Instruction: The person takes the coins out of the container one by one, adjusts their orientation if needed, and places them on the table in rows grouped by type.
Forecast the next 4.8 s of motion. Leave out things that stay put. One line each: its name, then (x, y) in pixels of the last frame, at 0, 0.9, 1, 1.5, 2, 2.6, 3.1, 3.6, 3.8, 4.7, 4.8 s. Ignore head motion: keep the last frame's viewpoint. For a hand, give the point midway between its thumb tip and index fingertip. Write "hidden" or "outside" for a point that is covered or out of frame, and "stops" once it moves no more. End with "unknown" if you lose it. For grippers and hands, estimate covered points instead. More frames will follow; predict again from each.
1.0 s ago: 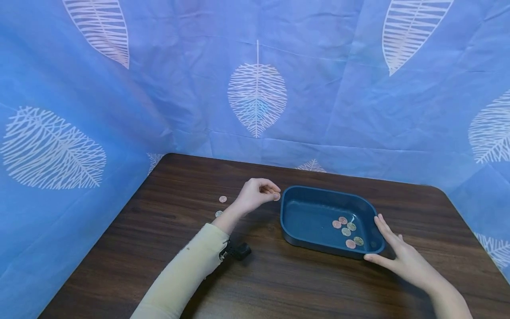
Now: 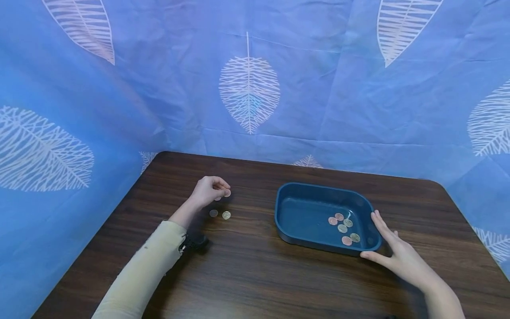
left hand: (236, 191) (237, 195) (237, 195) (237, 192) (262, 178) (314, 185) (347, 199) (346, 213) (345, 216) (342, 227) (342, 227)

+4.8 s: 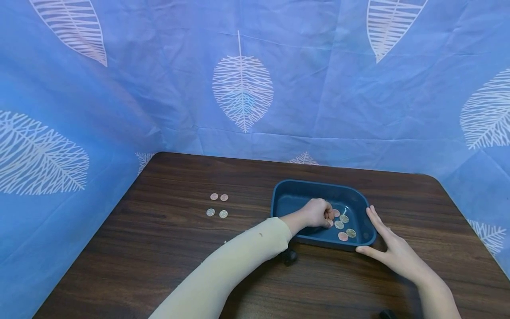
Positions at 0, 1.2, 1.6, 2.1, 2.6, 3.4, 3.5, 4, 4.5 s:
copper coin: (329, 222) (331, 218) (333, 213) (327, 201) (273, 184) (240, 195) (239, 196) stops
left hand: (338, 223) (342, 225) (345, 219) (334, 197) (281, 178) (248, 191) (246, 192) (245, 196) (247, 191)

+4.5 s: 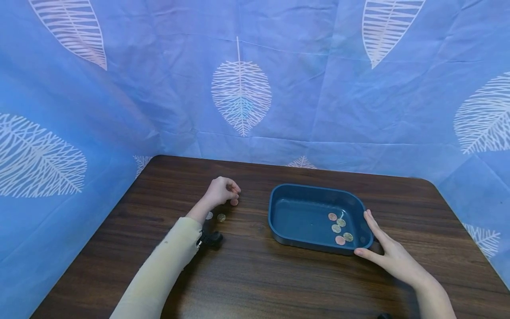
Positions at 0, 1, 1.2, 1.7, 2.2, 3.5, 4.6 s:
left hand: (245, 194) (335, 205) (347, 208) (349, 217) (346, 227) (345, 230) (341, 231)

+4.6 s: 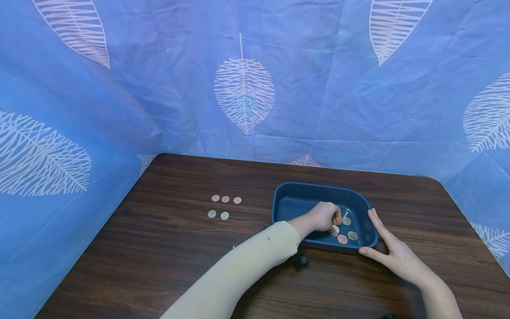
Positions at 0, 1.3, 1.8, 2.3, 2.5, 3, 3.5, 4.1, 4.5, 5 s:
pale gold coin: (335, 230) (338, 224) (340, 213) (307, 198) (285, 193) (245, 201) (237, 215) stops
left hand: (345, 230) (350, 227) (350, 210) (315, 195) (293, 191) (254, 200) (247, 214) (248, 216) (249, 214) (275, 194)

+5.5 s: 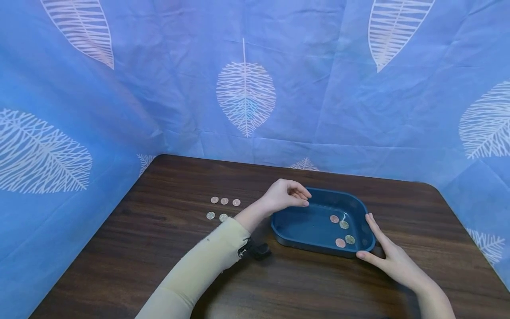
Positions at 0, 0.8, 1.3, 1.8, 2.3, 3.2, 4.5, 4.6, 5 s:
copper coin: (340, 243) (340, 243) (340, 243) (343, 244) (343, 245) (340, 242) (305, 203) (291, 199) (257, 196)
left hand: (315, 200) (359, 226) (356, 230) (353, 244) (351, 247) (349, 247) (313, 201) (299, 196) (266, 193)

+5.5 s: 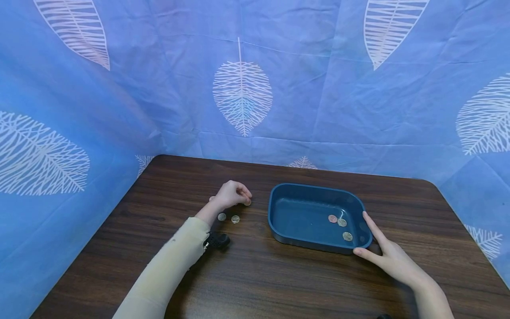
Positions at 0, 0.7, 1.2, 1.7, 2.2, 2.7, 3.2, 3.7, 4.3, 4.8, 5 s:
left hand: (257, 199) (257, 201) (264, 189) (293, 184) (336, 197) (344, 206) (343, 219) (343, 223) (342, 226) (343, 224) (347, 220)

